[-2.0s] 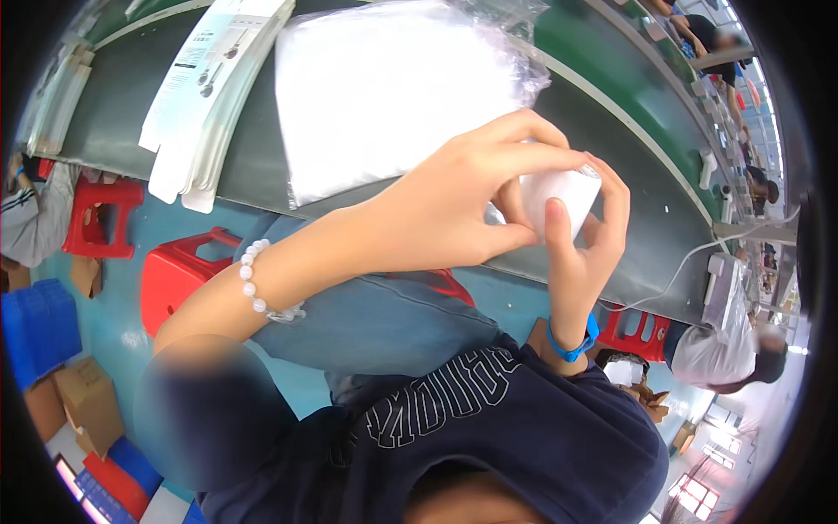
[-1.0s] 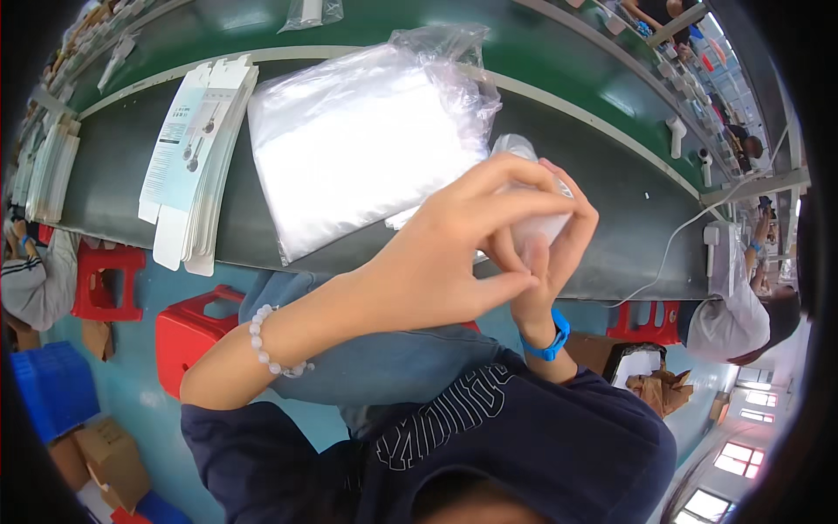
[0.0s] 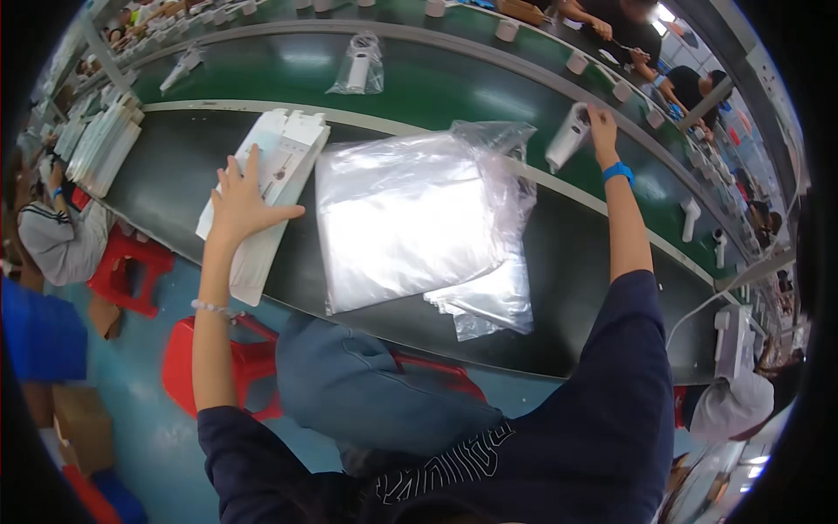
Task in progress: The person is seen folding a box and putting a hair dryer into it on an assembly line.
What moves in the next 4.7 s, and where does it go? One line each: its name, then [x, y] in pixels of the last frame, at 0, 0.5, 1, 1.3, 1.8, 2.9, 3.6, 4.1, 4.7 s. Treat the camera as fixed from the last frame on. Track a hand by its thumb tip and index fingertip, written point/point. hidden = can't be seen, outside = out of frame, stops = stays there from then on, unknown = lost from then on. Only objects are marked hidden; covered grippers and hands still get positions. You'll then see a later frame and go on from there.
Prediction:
white hair dryer in clear bag: [570, 135] [567, 136] [572, 218] stops
printed hair dryer box: [268, 170] [268, 170] [268, 170] [264, 178] [260, 165] [502, 255] [524, 239] [515, 321] [502, 323]
left hand: [294, 209]/[256, 141] [294, 203]/[241, 147] [299, 186]/[247, 138] [300, 183]/[250, 135] [291, 175]/[247, 132] [488, 314]/[424, 148] [496, 293]/[477, 217] [504, 308]/[515, 300] [471, 338]/[479, 286]
right hand: [588, 106]/[591, 115] [578, 105]/[611, 109] [531, 88]/[525, 73] [551, 140]/[532, 135] [519, 214]/[498, 222] [525, 274]/[497, 198] [583, 240]/[514, 171] [625, 324]/[499, 212] [521, 345]/[531, 302]

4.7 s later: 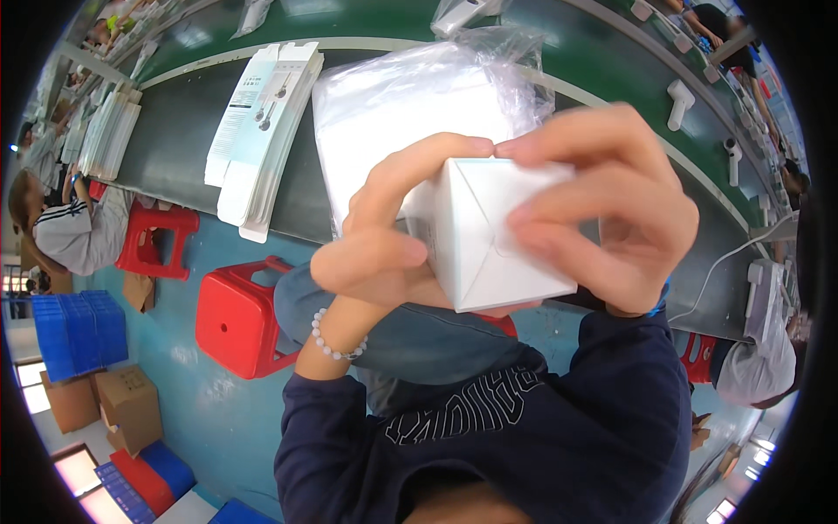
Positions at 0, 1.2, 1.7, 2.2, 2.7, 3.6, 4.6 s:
printed hair dryer box: [495, 233] outside outside outside outside stops
printed hair dryer box: [259, 118] [259, 118] [259, 105] [243, 92] [341, 59] [409, 81] [485, 103]
left hand: [478, 260]/[479, 192] [306, 77]/[265, 58] [298, 117]/[237, 88] [281, 107]/[213, 81] [398, 152]/[293, 6] [458, 168]/[427, 44] [500, 199]/[472, 79]

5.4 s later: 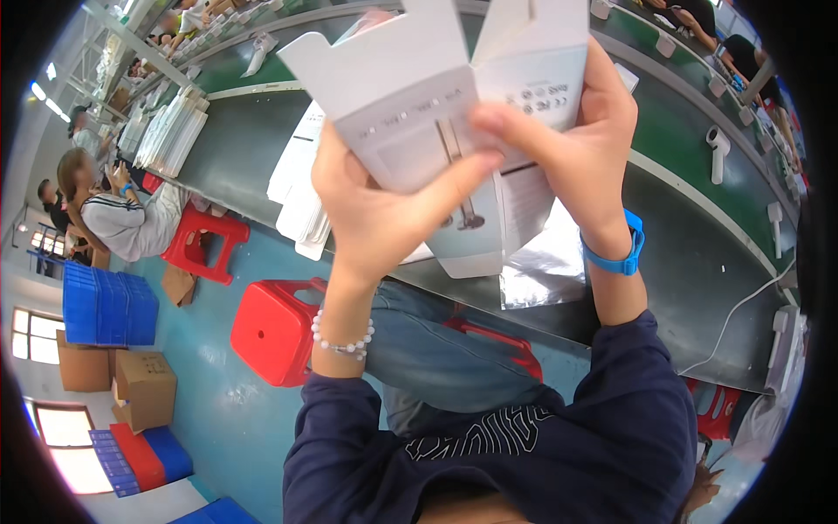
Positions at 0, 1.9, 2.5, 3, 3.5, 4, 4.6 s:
printed hair dryer box: [452, 131] [466, 178] [478, 180] [446, 14] [463, 57] hidden hidden
white hair dryer: [627, 79] [627, 79] [627, 79] [627, 79] [517, 61] hidden hidden
left hand: [483, 145]/[432, 83] [490, 198]/[445, 165] [501, 203]/[434, 177] [510, 225]/[484, 203] [538, 307]/[553, 273] [508, 280]/[523, 266] [515, 251]/[521, 244]
right hand: [479, 113]/[510, 42] [465, 135]/[427, 71] [487, 172]/[456, 113] [471, 6]/outside [479, 38]/[493, 17] [500, 31]/[521, 16] [513, 89]/[512, 38]

